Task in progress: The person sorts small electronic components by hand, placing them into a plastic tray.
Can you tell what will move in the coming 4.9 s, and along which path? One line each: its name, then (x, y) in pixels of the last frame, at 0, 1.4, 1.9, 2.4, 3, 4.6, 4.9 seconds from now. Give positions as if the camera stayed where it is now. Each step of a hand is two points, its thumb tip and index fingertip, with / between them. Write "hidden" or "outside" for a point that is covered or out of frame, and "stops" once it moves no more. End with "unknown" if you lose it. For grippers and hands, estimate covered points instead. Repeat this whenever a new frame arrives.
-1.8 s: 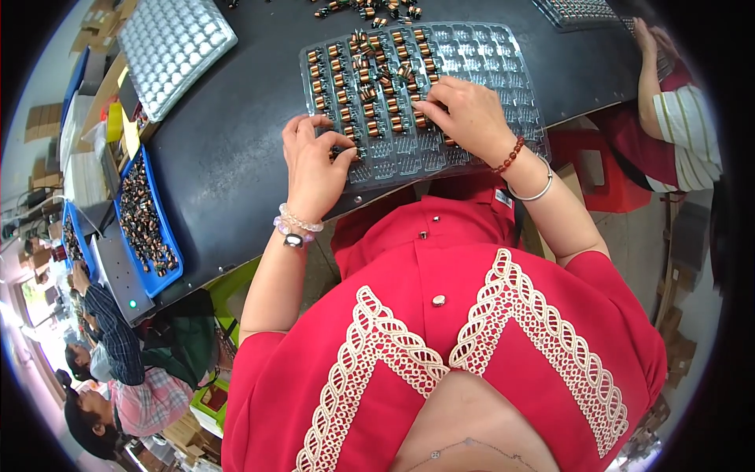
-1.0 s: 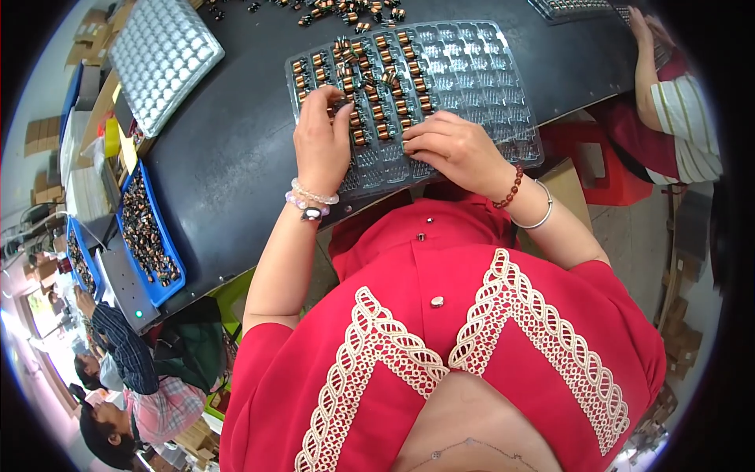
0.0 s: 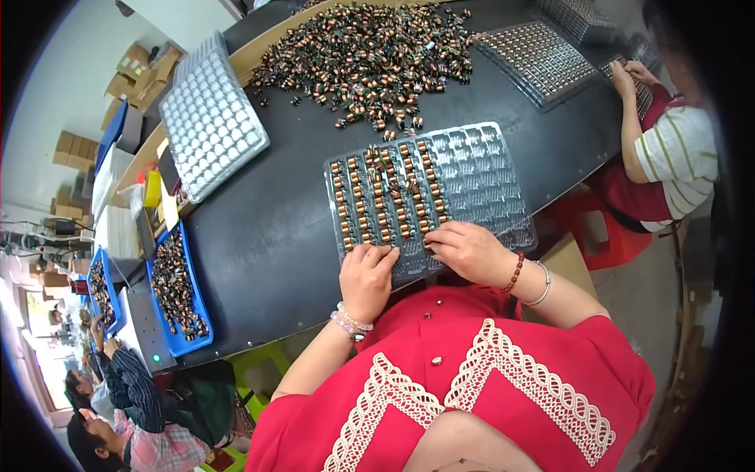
small copper coil component: (429, 245) (414, 244) stops
small copper coil component: hidden (394, 230) (399, 242) (404, 242) (390, 250) stops
small copper coil component: hidden (419, 210) (424, 224) (429, 222) (434, 226) (443, 252) (446, 257)
left hand: (387, 261)/(395, 249) (398, 239)/(396, 228) (403, 241)/(399, 239) (400, 244)/(395, 241) (377, 197)/(391, 176) (353, 223)/(349, 215) (350, 234)/(345, 228)
right hand: (439, 254)/(434, 246) (428, 214)/(424, 205) (438, 230)/(433, 225) (434, 230)/(432, 224) (436, 235)/(436, 228) (455, 237)/(459, 234) (418, 200)/(413, 186)

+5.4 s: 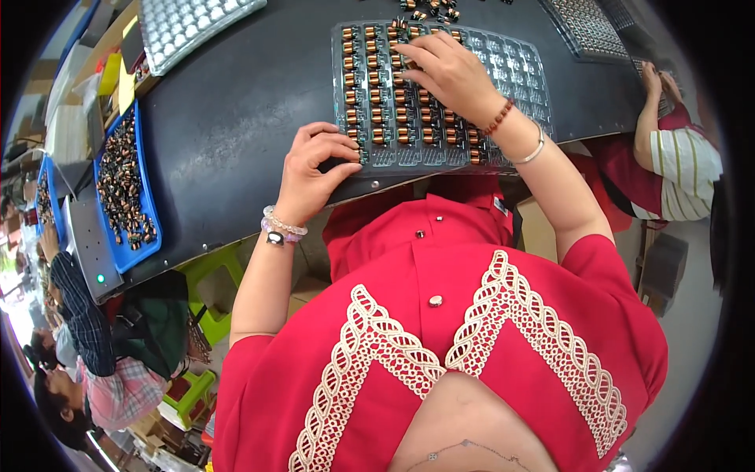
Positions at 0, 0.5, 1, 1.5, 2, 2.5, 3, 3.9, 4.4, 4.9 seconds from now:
small copper coil component: (402, 64) (441, 98) (443, 103) (440, 105) (452, 155) (451, 155) (450, 155) (456, 159) stops
small copper coil component: hidden hidden hidden hidden (415, 63) (406, 74) (396, 90) (384, 152) (383, 155) (308, 197)
small copper coil component: hidden hidden hidden hidden hidden hidden hidden (429, 120) (432, 154) (435, 161)
left hand: (352, 165)/(351, 156) (357, 159)/(357, 153) (353, 155)/(344, 152) (394, 80)/(398, 64) (418, 73)/(408, 55) (388, 81)/(393, 69) (378, 96)/(387, 79) (376, 152)/(376, 141) (371, 146)/(371, 138) (389, 29)/(382, 14)
right hand: (408, 74)/(403, 54) (443, 105)/(446, 92) (447, 118)/(444, 109) (444, 120)/(440, 110) (450, 165)/(448, 152) (452, 160)/(452, 151) (448, 146)/(453, 142) (430, 124)/(430, 108) (430, 164)/(433, 155) (442, 147)/(440, 132)

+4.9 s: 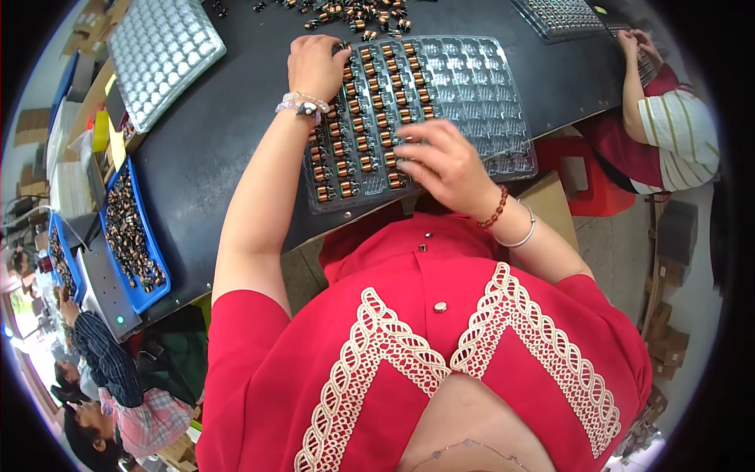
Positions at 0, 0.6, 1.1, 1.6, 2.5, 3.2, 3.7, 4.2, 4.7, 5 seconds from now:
clear plastic compartment tray: (413, 116) (413, 116) (413, 116) (397, 123) (381, 136) stops
small copper coil component: (341, 48) (366, 163) (375, 181) (305, 228) stops
small copper coil component: hidden hidden hidden hidden (463, 70) (455, 72) (452, 72) (448, 75) stops
small copper coil component: hidden hidden hidden hidden hidden (313, 40) (385, 65) (380, 76) stops
left hand: (344, 53)/(336, 39) (357, 168)/(359, 154) (356, 196)/(375, 181) (302, 62)/(298, 60) (308, 33)/(311, 25) (313, 35)/(314, 37) (370, 76)/(368, 71) (372, 80)/(363, 68) (352, 59)/(345, 48) (353, 61)/(344, 47)
right hand: (408, 163)/(403, 149) (408, 24)/(401, 26) (421, 17)/(424, 14) (489, 61)/(488, 52) (469, 77)/(464, 66) (461, 81)/(460, 71) (460, 82)/(457, 75) (456, 84)/(455, 77) stops

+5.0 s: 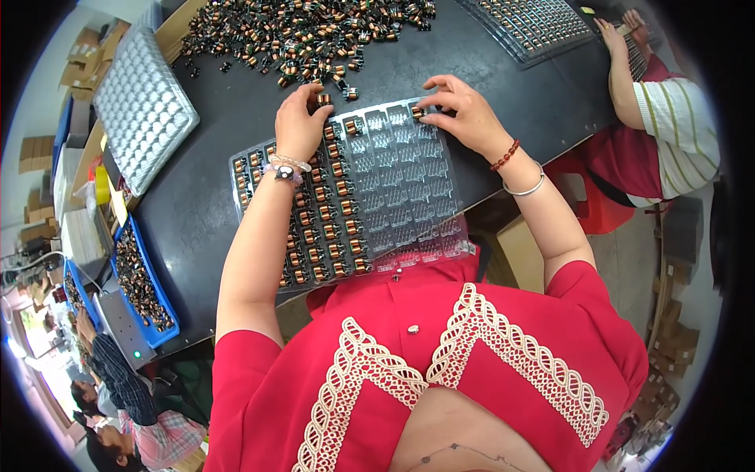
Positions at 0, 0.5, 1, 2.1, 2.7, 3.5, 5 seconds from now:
small copper coil component: (322, 100) (318, 96) (370, 106) (380, 120) stops
small copper coil component: (350, 93) (350, 84) (404, 104) (391, 117) (405, 115) stops
small copper coil component: hidden hidden hidden (337, 75) (345, 108) (368, 122) hidden
small copper coil component: hidden hidden hidden hidden (363, 56) (383, 125) (413, 131)
left hand: (329, 107)/(319, 95) (328, 104)/(323, 83) (369, 110)/(365, 102) (333, 80)/(343, 67) (342, 116)/(343, 102) (364, 125)/(363, 109) (367, 138)/(358, 131)
right hand: (428, 118)/(423, 105) (355, 92)/(347, 77) (411, 106)/(409, 96) (401, 123)/(401, 119) (364, 65)/(358, 52) (382, 133)/(376, 116) (419, 137)/(419, 128)

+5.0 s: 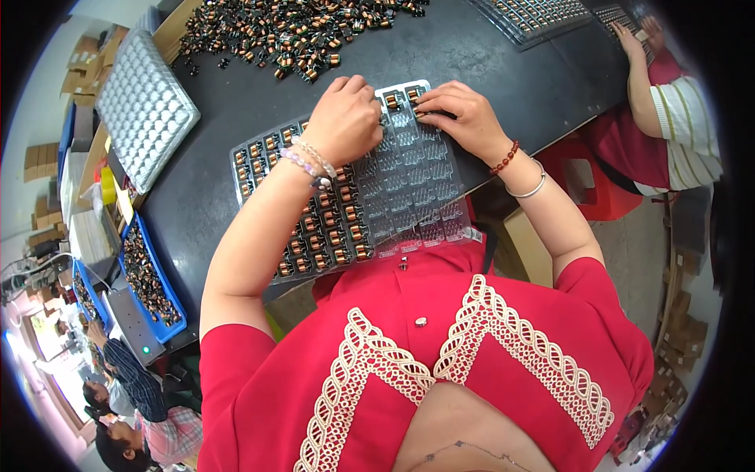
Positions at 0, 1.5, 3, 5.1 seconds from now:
left hand: (371, 122)/(362, 116) (395, 118)/(394, 113) (347, 144)/(346, 137) (314, 85)/(288, 41)
right hand: (426, 119)/(426, 109) (418, 89)/(420, 80) (412, 97)/(413, 91) (346, 63)/(318, 26)

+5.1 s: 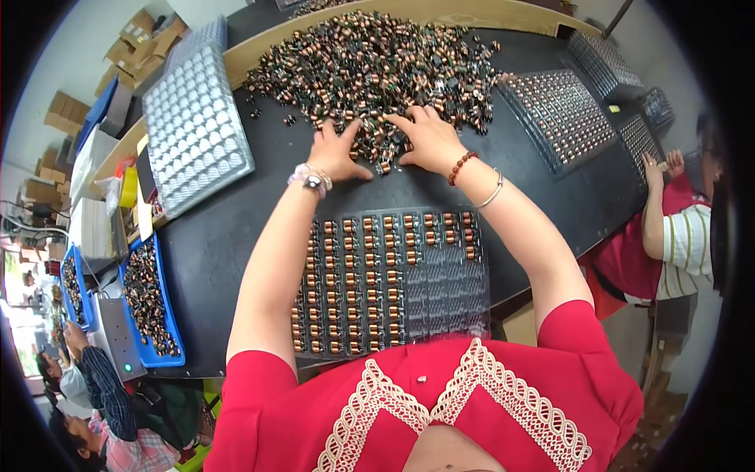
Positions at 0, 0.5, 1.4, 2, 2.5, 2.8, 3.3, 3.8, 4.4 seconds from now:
handful of copper coil components: (379, 139) (380, 144) (424, 192) (429, 196) stops
small copper coil component: hidden hidden hidden (401, 210) (375, 201) (390, 219) (401, 225) (413, 230) (413, 230)
small copper coil component: hidden hidden hidden (454, 218) (435, 213) (436, 211) (440, 217) (441, 219) (432, 226)
left hand: (370, 167)/(354, 114) (384, 163)/(367, 122) (410, 201)/(416, 170) (408, 224)/(405, 201) (373, 206)/(378, 195) (380, 227)/(389, 210) (413, 237)/(422, 230) (393, 212)/(399, 196) (388, 225)/(392, 205)
right hand: (405, 155)/(389, 110) (400, 156)/(382, 125) (435, 198)/(422, 180) (449, 229)/(448, 212) (444, 221)/(440, 208) (444, 215)/(440, 205) (444, 225)/(442, 210) (446, 225)/(444, 212) (438, 233)/(435, 226)

